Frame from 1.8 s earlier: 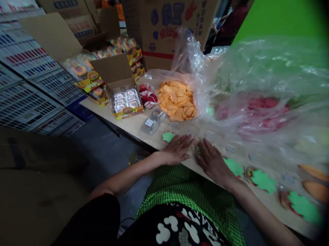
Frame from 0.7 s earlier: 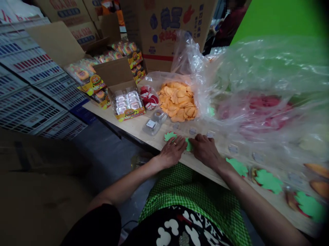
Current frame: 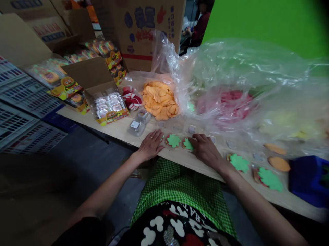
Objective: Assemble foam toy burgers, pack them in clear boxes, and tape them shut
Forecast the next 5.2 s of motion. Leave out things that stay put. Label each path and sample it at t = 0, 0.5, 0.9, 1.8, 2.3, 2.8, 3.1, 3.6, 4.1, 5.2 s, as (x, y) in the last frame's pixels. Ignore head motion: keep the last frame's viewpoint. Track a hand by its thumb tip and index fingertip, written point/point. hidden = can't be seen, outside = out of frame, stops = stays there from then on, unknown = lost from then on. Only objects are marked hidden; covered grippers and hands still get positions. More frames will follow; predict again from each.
orange foam bun slice: hidden hidden hidden (158, 113) (157, 135) stops
orange foam bun slice: hidden hidden hidden (171, 108) (182, 129) (171, 135) (175, 134) (173, 139) stops
orange foam bun slice: hidden hidden hidden (174, 109) (184, 132) (173, 136) (178, 134) (189, 138) (189, 141) (191, 142)
left hand: (163, 147)/(163, 134) (163, 149)/(165, 135) (164, 145)/(163, 130) (156, 109)/(156, 110) (152, 140)/(156, 140) (169, 131)/(169, 131) (173, 129)/(172, 128) (172, 135)/(175, 133) (171, 136)/(174, 135) (167, 109)/(167, 103)
right hand: (196, 147)/(188, 140) (202, 156)/(189, 150) (181, 120)/(171, 115) (176, 107)/(172, 108) (186, 129)/(183, 128) (175, 136)/(173, 134) (183, 137)/(184, 137) (197, 143)/(192, 140) (202, 146)/(194, 138) (179, 111)/(172, 107)

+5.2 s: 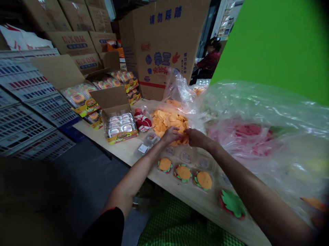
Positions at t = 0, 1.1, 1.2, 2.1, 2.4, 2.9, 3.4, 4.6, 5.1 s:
orange foam bun slice: hidden hidden hidden (285, 203) (294, 216) (279, 218) (300, 224) (278, 222) (281, 223)
orange foam bun slice: hidden hidden hidden (320, 220) outside outside outside outside outside
right hand: (191, 139)/(183, 134) (178, 125)/(175, 121) (174, 125)/(174, 121) (292, 206)/(291, 203) (307, 225)/(305, 221) (296, 227)/(293, 220) (303, 236)/(301, 223) outside/(321, 241) outside

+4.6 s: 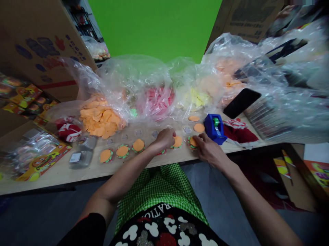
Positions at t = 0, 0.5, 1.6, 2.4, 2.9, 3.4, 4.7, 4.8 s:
clear box with foam burger: (193, 143) (193, 143) (193, 143) (193, 143) (193, 143) (192, 144) (184, 142) (174, 144)
orange foam bun slice: (194, 141) (194, 143) (194, 143) (194, 143) (194, 143) (194, 143) (183, 140) (173, 143)
left hand: (171, 139)/(175, 137) (173, 146)/(174, 139) unknown
right hand: (200, 147)/(193, 137) (206, 146)/(201, 141) unknown

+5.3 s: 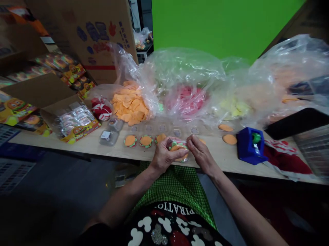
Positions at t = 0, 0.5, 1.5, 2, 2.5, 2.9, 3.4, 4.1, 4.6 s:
clear box with foam burger: (179, 149) (172, 143) (179, 147) (183, 144) (182, 144) (180, 146) (178, 172) (170, 200) (167, 199)
orange foam bun slice: (178, 149) (171, 143) (180, 148) (184, 144) (183, 144) (180, 149) (177, 173) (171, 199) (167, 199)
left hand: (189, 150)/(180, 142) (180, 142)/(172, 137) (178, 140)/(176, 142) (179, 146)/(174, 144) (177, 143)/(175, 145) (176, 138)/(177, 143) (178, 161)/(176, 161) (169, 187)/(170, 189) (168, 187)/(168, 191)
right hand: (187, 141)/(190, 150) (182, 140)/(185, 149) (184, 133)/(183, 140) (187, 130)/(187, 137) (188, 130)/(187, 137) (185, 135)/(183, 142) (185, 158)/(182, 165) (171, 185)/(174, 193) (169, 190)/(173, 195)

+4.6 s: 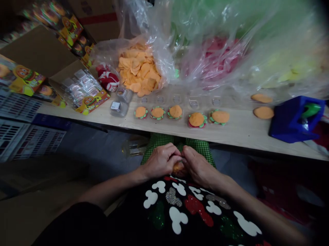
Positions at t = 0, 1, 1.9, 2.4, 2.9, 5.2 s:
clear box with foam burger: (179, 167) (219, 127) (223, 128) (212, 111) (205, 109) (68, 69)
orange foam bun slice: (179, 167) (219, 127) (223, 128) (213, 109) (206, 109) (68, 69)
left hand: (181, 157)/(180, 160) (228, 123)/(218, 116) (231, 123)/(223, 120) (211, 104)/(209, 103) (211, 107)/(199, 101) (76, 74)/(66, 67)
right hand: (181, 160)/(185, 164) (321, 129)/(316, 128) unknown

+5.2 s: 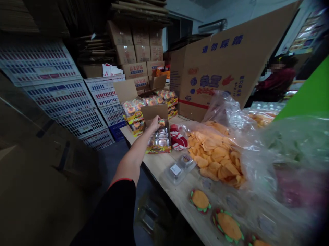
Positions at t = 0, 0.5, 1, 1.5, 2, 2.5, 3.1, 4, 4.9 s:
left hand: (163, 127)/(161, 121) (164, 124)/(162, 122) (192, 143)/(189, 144) outside outside outside outside outside outside

